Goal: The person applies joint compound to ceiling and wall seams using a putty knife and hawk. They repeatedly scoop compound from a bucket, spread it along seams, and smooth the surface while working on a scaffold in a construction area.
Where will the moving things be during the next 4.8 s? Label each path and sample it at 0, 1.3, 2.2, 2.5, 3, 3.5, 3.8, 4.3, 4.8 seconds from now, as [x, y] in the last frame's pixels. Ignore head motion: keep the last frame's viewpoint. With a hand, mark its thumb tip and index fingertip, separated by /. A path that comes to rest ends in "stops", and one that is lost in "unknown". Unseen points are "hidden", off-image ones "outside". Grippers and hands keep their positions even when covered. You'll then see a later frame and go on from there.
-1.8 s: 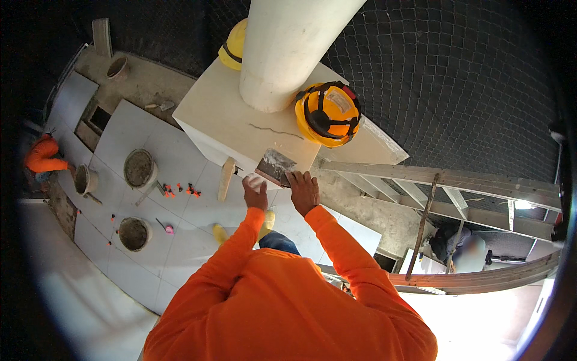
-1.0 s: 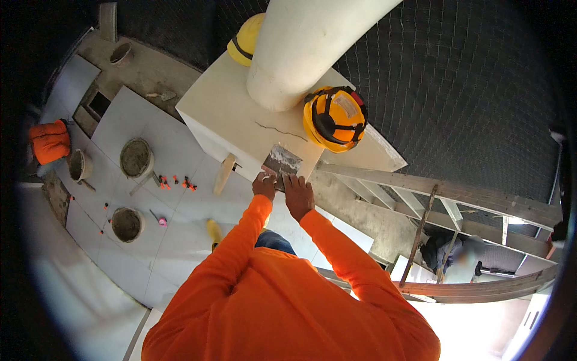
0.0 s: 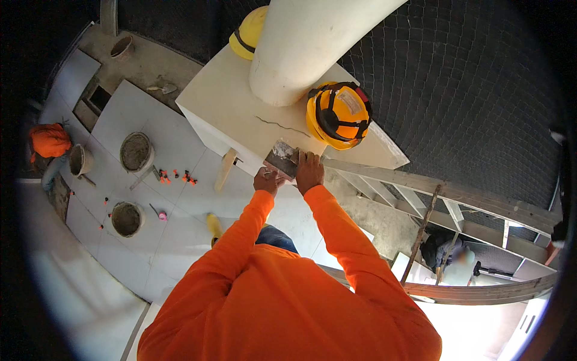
steel putty knife with pinkish smeared grip: [282, 160] [284, 157] [278, 155] [276, 155] [255, 158] [307, 172] [297, 164] [290, 161] [290, 160]
left hand: [276, 170]/[273, 168] [270, 174]/[272, 170] [276, 171]/[272, 169] [275, 170]/[272, 168] [252, 178]/[251, 172] [284, 193]/[285, 189] [286, 196]/[292, 177] stops
right hand: [299, 174]/[299, 160] [275, 160]/[278, 143] [284, 160]/[287, 149] [287, 154]/[287, 143] [296, 171]/[295, 156] [309, 189]/[312, 183] [308, 180]/[305, 171] [292, 171]/[293, 153] [289, 169]/[292, 152]

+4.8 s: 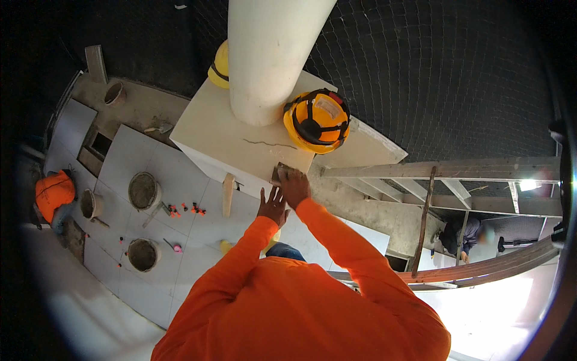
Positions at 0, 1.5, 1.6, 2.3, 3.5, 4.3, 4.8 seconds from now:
steel putty knife with pinkish smeared grip: [282, 174] [272, 168] [269, 165] [278, 174] stops
dark steel putty knife with thin grip: hidden [320, 194] [319, 193] [281, 193] [280, 190] [285, 177] [277, 174]
left hand: [288, 211]/[286, 191] [265, 181]/[266, 173] [262, 179]/[259, 170] [269, 186]/[263, 181] [264, 203]/[271, 183] [263, 205]/[272, 182] [262, 203]/[269, 187]
right hand: [282, 183]/[282, 167] [318, 198]/[318, 187] [318, 198]/[318, 186] [290, 202]/[287, 188] [286, 197]/[286, 182] [290, 190]/[290, 176] [280, 187]/[281, 172]

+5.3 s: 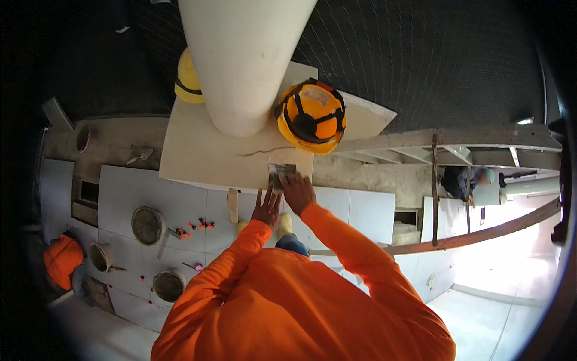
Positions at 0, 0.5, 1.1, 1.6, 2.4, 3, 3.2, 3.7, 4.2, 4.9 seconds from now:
steel putty knife with pinkish smeared grip: [281, 175] [282, 173] [282, 174] [281, 174] [280, 177] [265, 169] [321, 167] [288, 191] [355, 186] [372, 190]
dark steel putty knife with thin grip: [279, 181] [274, 189] [273, 182] [273, 181] [254, 201] [237, 218] [229, 217] [252, 202] [329, 184] [340, 165]
left hand: [278, 211]/[278, 190] [276, 213]/[277, 195] [279, 214]/[279, 194] [280, 214]/[278, 195] [273, 200]/[278, 189] [223, 228]/[229, 223] [215, 229]/[218, 223] [240, 212]/[235, 205] [322, 193]/[322, 180] [337, 173]/[337, 164]
right hand: [286, 190]/[284, 177] [279, 192]/[276, 177] [278, 188]/[277, 172] [276, 186]/[276, 171] [293, 178]/[298, 161] [268, 166]/[282, 153] [322, 162]/[331, 153] [290, 188]/[301, 171] [361, 188]/[352, 182] [369, 193]/[371, 185]

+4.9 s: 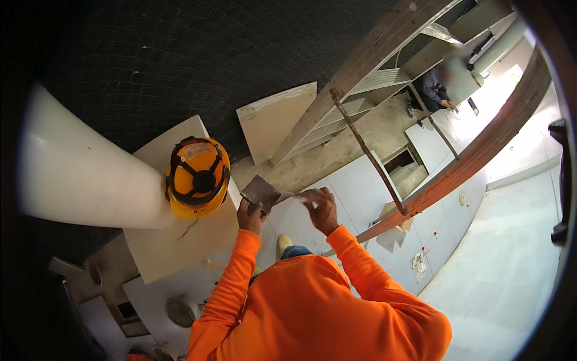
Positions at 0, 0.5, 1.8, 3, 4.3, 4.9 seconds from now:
steel putty knife with pinkish smeared grip: [305, 197] [292, 180] [297, 198] [303, 328] [328, 356] outside
dark steel putty knife with thin grip: [261, 194] [273, 207] [258, 214] [266, 246] [352, 305] [359, 287]
left hand: [261, 204]/[257, 195] [266, 210]/[266, 203] [257, 220]/[254, 213] [265, 247]/[273, 251] [353, 305]/[355, 298] [360, 288]/[361, 281]
right hand: [303, 202]/[300, 194] [299, 173]/[293, 171] [305, 206]/[307, 200] [296, 331]/[301, 333] [328, 359]/[334, 358] outside

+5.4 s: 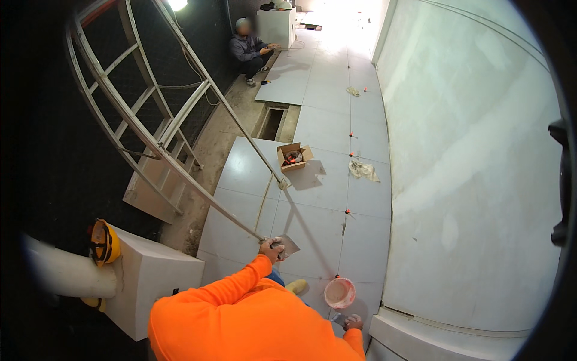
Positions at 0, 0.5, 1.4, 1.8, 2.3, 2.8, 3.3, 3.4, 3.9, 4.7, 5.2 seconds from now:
steel putty knife with pinkish smeared grip: [337, 318] [324, 330] [350, 322] [359, 313] [383, 302] [382, 292] [352, 258] [346, 252] [335, 245] [336, 245] [331, 249]
dark steel putty knife with thin grip: [285, 247] [287, 245] [315, 261] [310, 285] [320, 299] [342, 240] [331, 231] [322, 232] [314, 247] stops
pink-red bucket of joint compound: [340, 293] [340, 293] [340, 293] [340, 293] [341, 302] [358, 260] [338, 247] [338, 252] stops
left hand: [282, 247]/[280, 239] [283, 240]/[279, 233] [324, 252]/[322, 252] [322, 283]/[321, 276] [334, 296]/[332, 292] [357, 245]/[357, 241] [343, 232]/[346, 225] [336, 230]/[338, 221] [328, 238]/[329, 234] stops
right hand: [348, 317]/[353, 313] [330, 331]/[342, 327] [348, 323]/[353, 325] [358, 315]/[356, 315] [382, 306]/[384, 305] [380, 293]/[384, 292] [352, 261]/[353, 263] [347, 254]/[347, 255] [333, 249]/[333, 249] stops

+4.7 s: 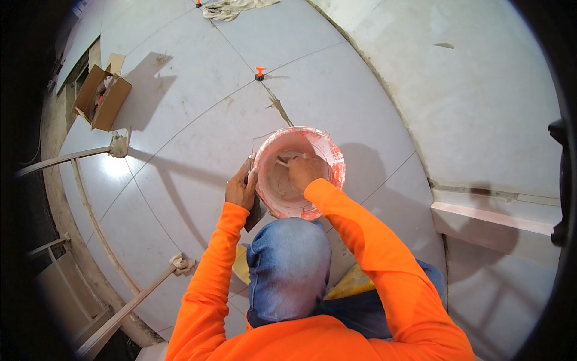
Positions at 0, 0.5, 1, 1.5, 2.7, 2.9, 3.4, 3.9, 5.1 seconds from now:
steel putty knife with pinkish smeared grip: [285, 163] [280, 179] [284, 161] [277, 180] [300, 183] [309, 170] [346, 140] [405, 134] [463, 193]
dark steel putty knife with thin grip: [255, 213] [253, 214] [253, 213] [254, 213] [247, 217] [227, 220] [224, 179] [347, 144] [383, 144]
left hand: [256, 170]/[251, 157] [256, 169]/[253, 156] [256, 169]/[252, 156] [256, 169]/[253, 156] [226, 181]/[230, 180] [202, 207]/[224, 208] [212, 186]/[214, 176] [327, 156]/[325, 131] [375, 129]/[377, 127]
right hand: [288, 180]/[289, 177] [288, 180]/[283, 176] [285, 181]/[285, 174] [283, 183]/[283, 177] [301, 181]/[293, 167] [312, 172]/[307, 162] [365, 134]/[352, 131] [404, 151]/[403, 136] [458, 205]/[464, 189]

